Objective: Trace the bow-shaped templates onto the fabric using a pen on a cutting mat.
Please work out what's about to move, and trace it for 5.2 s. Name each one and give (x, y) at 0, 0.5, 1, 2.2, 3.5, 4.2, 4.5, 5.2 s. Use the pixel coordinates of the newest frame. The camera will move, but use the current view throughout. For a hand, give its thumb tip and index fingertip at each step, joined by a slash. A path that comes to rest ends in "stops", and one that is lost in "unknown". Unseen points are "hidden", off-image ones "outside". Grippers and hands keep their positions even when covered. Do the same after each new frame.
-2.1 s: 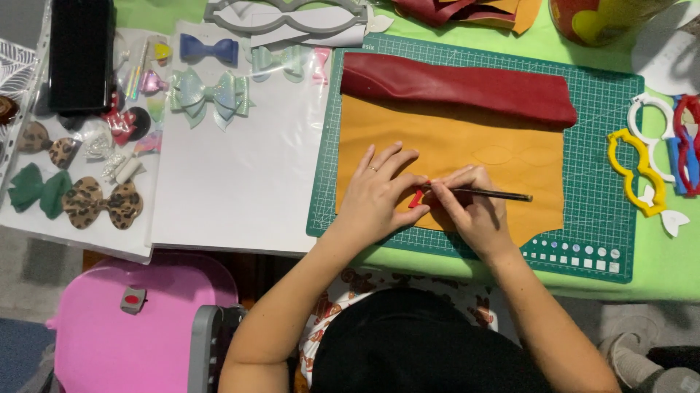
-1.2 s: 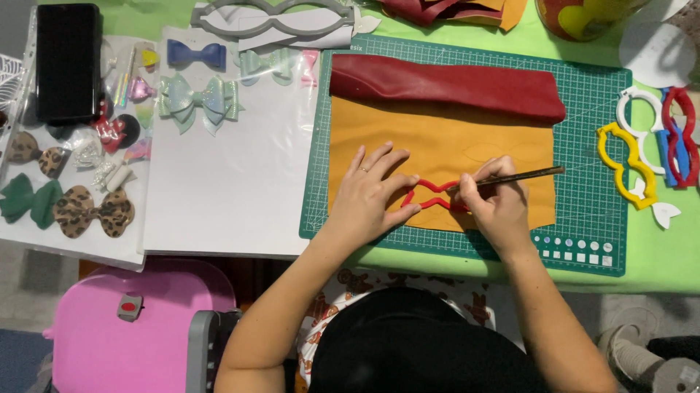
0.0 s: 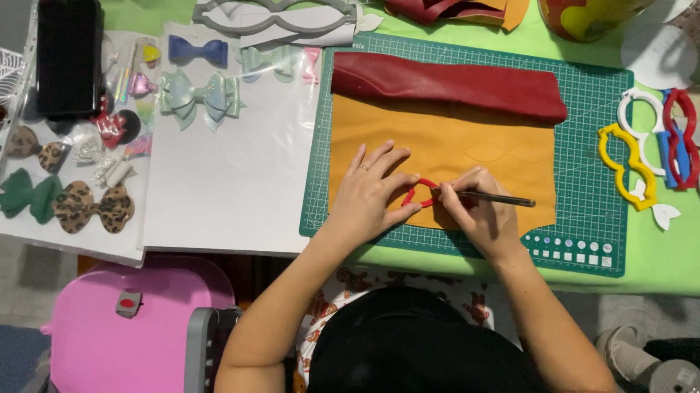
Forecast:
dark pen with gold tip: (485, 196) (521, 183) (472, 181) (500, 178) (503, 174) (509, 194) (546, 174) (519, 194)
left hand: (420, 208)/(416, 180) (420, 208)/(416, 180) (419, 206)/(417, 180) (421, 207)/(416, 179) (419, 208)/(416, 180) (457, 206)/(452, 180) stops
right hand: (439, 187)/(453, 190) (480, 176)/(495, 181) (426, 190)/(444, 184) (469, 197)/(480, 191) (477, 170)/(480, 155) (474, 201)/(473, 177) (497, 173)/(504, 167) (478, 180)/(494, 185)

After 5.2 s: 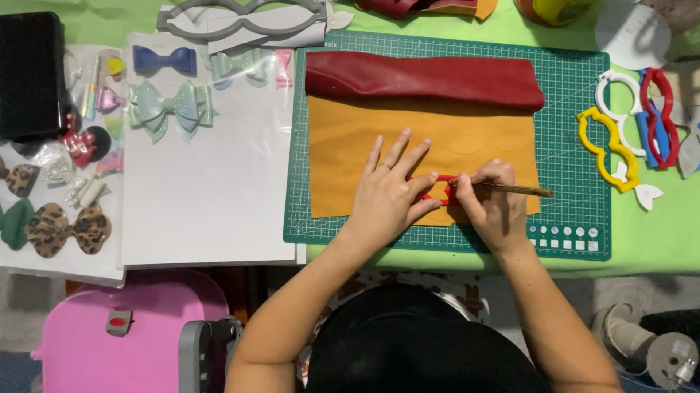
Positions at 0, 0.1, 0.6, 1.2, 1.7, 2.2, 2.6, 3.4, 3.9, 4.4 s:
dark pen with gold tip: (501, 188) (499, 189) (501, 199) (499, 194) (494, 199) (554, 217) (479, 168) stops
small red bow template with notched ends: (423, 190) (423, 190) (423, 191) (424, 192) (424, 191) (490, 196) (418, 166) stops
left hand: (442, 203)/(436, 177) (443, 203)/(436, 177) (443, 203)/(435, 177) (442, 204)/(436, 178) (441, 216)/(432, 162) (377, 240)/(357, 179) (407, 190)/(393, 145) (396, 178)/(391, 141) (392, 180)/(392, 148) (398, 178)/(393, 143)
right hand: (460, 176)/(476, 181) (460, 176)/(475, 181) (460, 188)/(474, 194) (458, 184)/(473, 188) (471, 176)/(462, 163) (507, 223)/(525, 190) (439, 181)/(444, 151) stops

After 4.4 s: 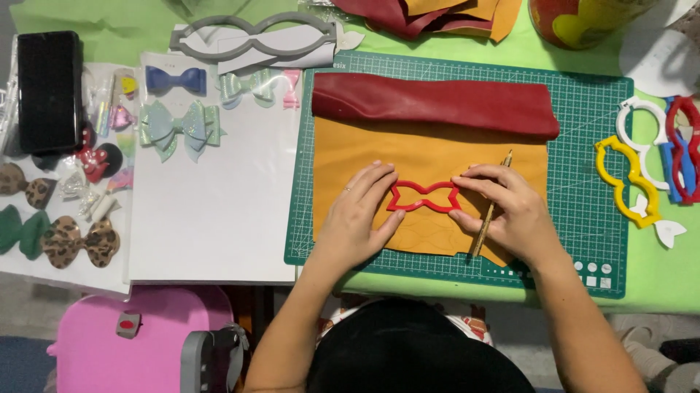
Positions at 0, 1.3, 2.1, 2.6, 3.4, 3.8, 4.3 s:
dark pen with gold tip: (491, 204) (494, 202) (493, 198) (495, 198) (464, 182) (457, 189) (461, 187)
right hand: (451, 215)/(456, 184) (451, 210)/(457, 182) (452, 208)/(454, 179) (454, 202)/(455, 178) (414, 178)/(433, 179) (411, 183)/(426, 185) (412, 187)/(430, 188)

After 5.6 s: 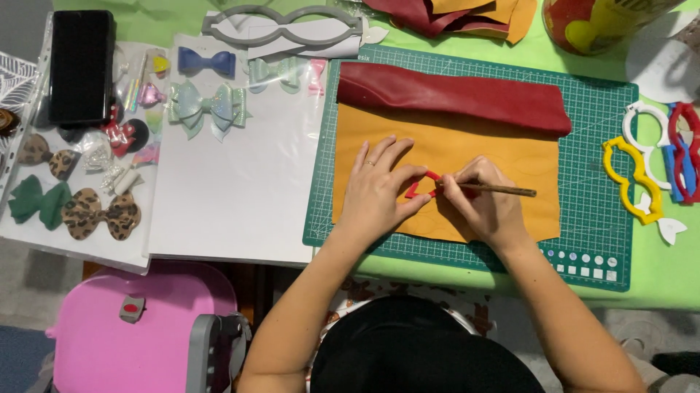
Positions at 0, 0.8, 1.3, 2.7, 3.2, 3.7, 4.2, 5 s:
dark pen with gold tip: (487, 188) (514, 181) (505, 179) (469, 173) (498, 162) (509, 166) (494, 168) (461, 170)
right hand: (442, 180)/(458, 184) (473, 171)/(488, 177) (452, 177)/(468, 182) (424, 188)/(441, 183) (448, 174)/(463, 175) (469, 187)/(485, 184) (447, 179)/(465, 180) (419, 187)/(433, 182)

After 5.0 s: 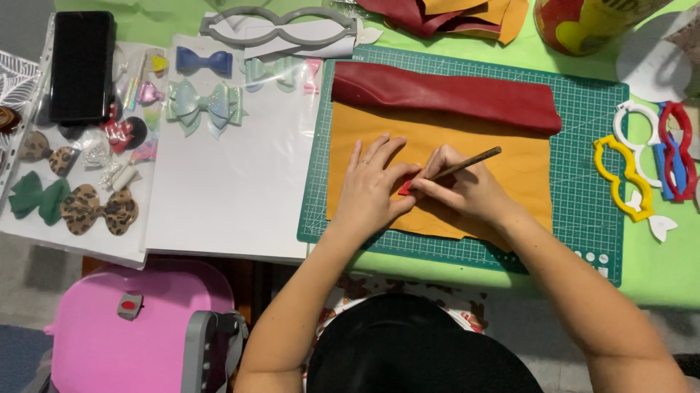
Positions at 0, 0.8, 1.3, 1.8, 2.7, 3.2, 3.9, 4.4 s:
dark pen with gold tip: (457, 167) (497, 185) (554, 160) (516, 174) (513, 183) (531, 174) (563, 175) (485, 198)
small red bow template with notched ends: (432, 184) (438, 180) (439, 180) (439, 181) (440, 183) (441, 184) (502, 146) (427, 191)
mustard and dark red faux leather sheet: (441, 152) (441, 152) (441, 152) (441, 152) (441, 152) (441, 152) (440, 162) (436, 180)
left hand: (413, 197)/(417, 169) (453, 198)/(448, 171) (453, 196)/(449, 171) (454, 197)/(451, 171) (454, 197)/(450, 172) (453, 210)/(449, 151) (418, 231)/(424, 230) (414, 211)/(408, 184)
right hand: (417, 184)/(430, 179) (461, 195)/(463, 172) (497, 162)/(505, 158) (472, 171)/(490, 172) (467, 177)/(484, 181) (515, 164)/(518, 148) (516, 173)/(537, 143) (445, 207)/(452, 176)

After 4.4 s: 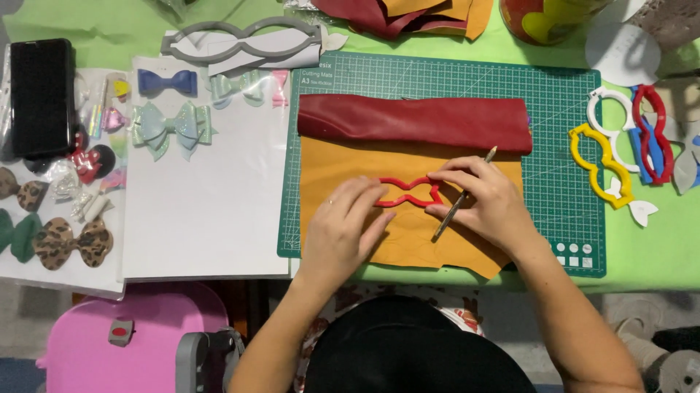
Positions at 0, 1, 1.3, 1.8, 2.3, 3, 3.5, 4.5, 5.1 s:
dark pen with gold tip: (465, 194) (468, 191) (470, 190) (469, 190) (470, 191) (563, 159) (458, 163) (447, 175) (443, 175)
left hand: (394, 214)/(386, 188) (386, 203)/(379, 168) (382, 207)/(375, 170) (384, 207)/(375, 171) (395, 202)/(386, 173) (398, 196)/(389, 174) stops
right hand: (427, 207)/(430, 175) (432, 201)/(436, 172) (434, 202)/(436, 172) (434, 202)/(434, 171) (434, 203)/(435, 172) (526, 134)/(524, 131) (411, 171)/(427, 166) (403, 174)/(421, 176) (399, 180)/(416, 180)

